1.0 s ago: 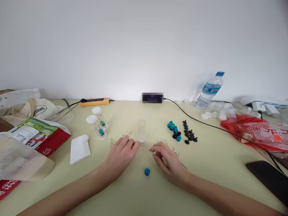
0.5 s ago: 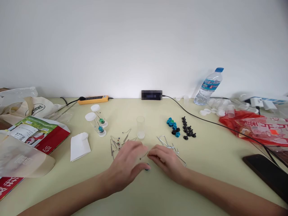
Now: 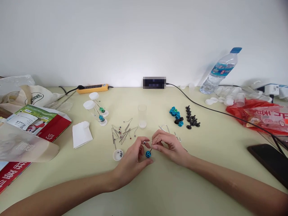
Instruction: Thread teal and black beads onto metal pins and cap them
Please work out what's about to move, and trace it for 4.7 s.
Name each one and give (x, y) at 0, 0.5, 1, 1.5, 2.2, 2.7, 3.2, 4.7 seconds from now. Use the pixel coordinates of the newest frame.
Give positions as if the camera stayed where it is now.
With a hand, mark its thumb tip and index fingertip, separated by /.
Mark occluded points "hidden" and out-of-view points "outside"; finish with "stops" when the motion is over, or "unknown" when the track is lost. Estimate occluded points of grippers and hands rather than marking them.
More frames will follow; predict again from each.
ball-tipped metal pin: (150, 149) (149, 156) (149, 159) (146, 153) stops
small silver hex key: hidden hidden hidden (163, 129) (160, 137) (158, 169) (155, 172) (152, 173)
small white cup of screws: (118, 155) (118, 155) (118, 155) (118, 155) (117, 156) (144, 177) (150, 177) (146, 175)
left hand: (150, 159)/(150, 144) (150, 158)/(151, 147) (150, 156)/(151, 146) (149, 154)/(151, 145) (122, 157)/(122, 143) (148, 187)/(149, 175) (155, 189)/(156, 175) (155, 187)/(151, 171)
right hand: (154, 146)/(154, 149) (154, 149)/(151, 155) (153, 153)/(150, 153) (169, 130)/(170, 135) (163, 142)/(161, 144) (169, 167)/(159, 169) (164, 168)/(159, 172) (164, 173)/(157, 174)

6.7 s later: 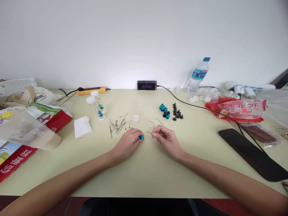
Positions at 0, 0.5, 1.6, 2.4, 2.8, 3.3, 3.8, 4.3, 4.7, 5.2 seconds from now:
teal bead: (142, 137) (146, 143) (141, 138) (141, 137) (140, 136) (139, 136) (140, 135) (139, 136) (140, 136) (142, 140)
ball-tipped metal pin: (137, 139) (140, 142) (142, 130) (139, 129) (138, 128) (136, 128) (139, 128) (139, 128) (142, 128) (141, 132)
small silver hex key: (149, 133) (150, 133) (149, 130) (147, 132) (145, 135) (145, 135) (146, 136) (146, 138) (146, 136) (147, 139)
left hand: (141, 139)/(145, 139) (148, 147)/(148, 145) (144, 142)/(145, 138) (142, 138)/(144, 137) (141, 136)/(142, 134) (141, 137)/(142, 134) (141, 136)/(143, 132) (143, 139)/(141, 136) (141, 137)/(143, 134) (143, 141)/(145, 140)
right hand: (153, 133)/(153, 136) (154, 133)/(155, 136) (153, 132)/(153, 134) (151, 133)/(151, 135) (150, 135)/(149, 138) (150, 136)/(149, 139) (150, 136)/(149, 138) (149, 137)/(149, 140) (152, 137)/(149, 140) (155, 140)/(151, 141)

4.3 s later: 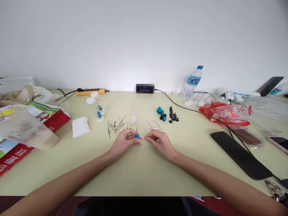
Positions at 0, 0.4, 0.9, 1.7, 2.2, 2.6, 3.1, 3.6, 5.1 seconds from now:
teal bead: (137, 136) (138, 137) (139, 140) (138, 140) (138, 142) (137, 139) (138, 140) (138, 139) (134, 135)
ball-tipped metal pin: (137, 128) (140, 129) (139, 132) (136, 135) (136, 133) (136, 134) (137, 133) (138, 132) (134, 128)
left hand: (140, 139)/(139, 137) (139, 137)/(141, 135) (141, 141)/(142, 141) (141, 141)/(143, 141) (140, 139)/(141, 142) (141, 141)/(143, 143) (141, 141)/(142, 141) (141, 138)/(142, 142) (138, 135)/(138, 137)
right hand: (147, 137)/(146, 140) (149, 138)/(146, 141) (152, 141)/(148, 142) (147, 141)/(147, 146) (150, 142)/(149, 144) (149, 143)/(151, 146) (149, 143)/(150, 145) (148, 139)/(145, 142) unknown

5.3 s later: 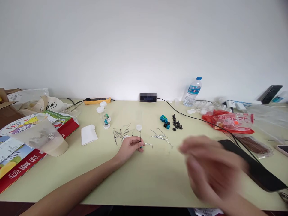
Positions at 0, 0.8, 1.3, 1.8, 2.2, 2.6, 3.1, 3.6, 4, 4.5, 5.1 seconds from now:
left hand: (144, 143)/(144, 144) (145, 144)/(145, 146) stops
right hand: (175, 147)/(172, 141) (157, 150)/(149, 146) (158, 150)/(149, 146) (156, 150)/(148, 145) (155, 148)/(148, 146) (155, 148)/(152, 148) (155, 151)/(150, 149) (154, 149)/(149, 149) (152, 150)/(148, 144) (155, 145)/(149, 143) (152, 150)/(151, 150)

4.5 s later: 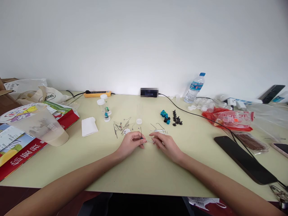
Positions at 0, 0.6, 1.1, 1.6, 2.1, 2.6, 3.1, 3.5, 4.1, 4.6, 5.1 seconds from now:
right hand: (155, 139)/(150, 137) (153, 143)/(151, 143) (155, 141)/(152, 143) (154, 140)/(150, 143) (155, 143)/(149, 139) (156, 143)/(151, 143) (153, 140)/(149, 140) (156, 144)/(148, 142) (155, 143)/(152, 143) (152, 142)/(149, 139) (155, 142)/(149, 143)

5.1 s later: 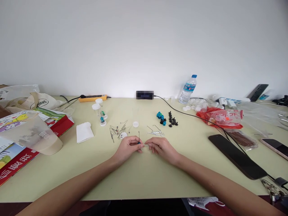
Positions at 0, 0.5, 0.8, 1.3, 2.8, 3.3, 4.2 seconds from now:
ball-tipped metal pin: (139, 137) (139, 137) (139, 137) (141, 136) (135, 141) stops
small silver hex key: (145, 145) (146, 146) (145, 145) (146, 145) (154, 128) hidden hidden
black cap piece: hidden hidden hidden hidden hidden (169, 127) (150, 144)
left hand: (145, 145)/(143, 146) (144, 144)/(143, 146) (144, 146)/(144, 144) (145, 148)/(144, 145) (141, 142)/(142, 141) stops
right hand: (151, 145)/(145, 146) (150, 146)/(148, 147) (151, 147)/(147, 147) (151, 147)/(146, 146) (160, 131)/(156, 129) (171, 126)/(170, 128) (151, 143)/(152, 144)

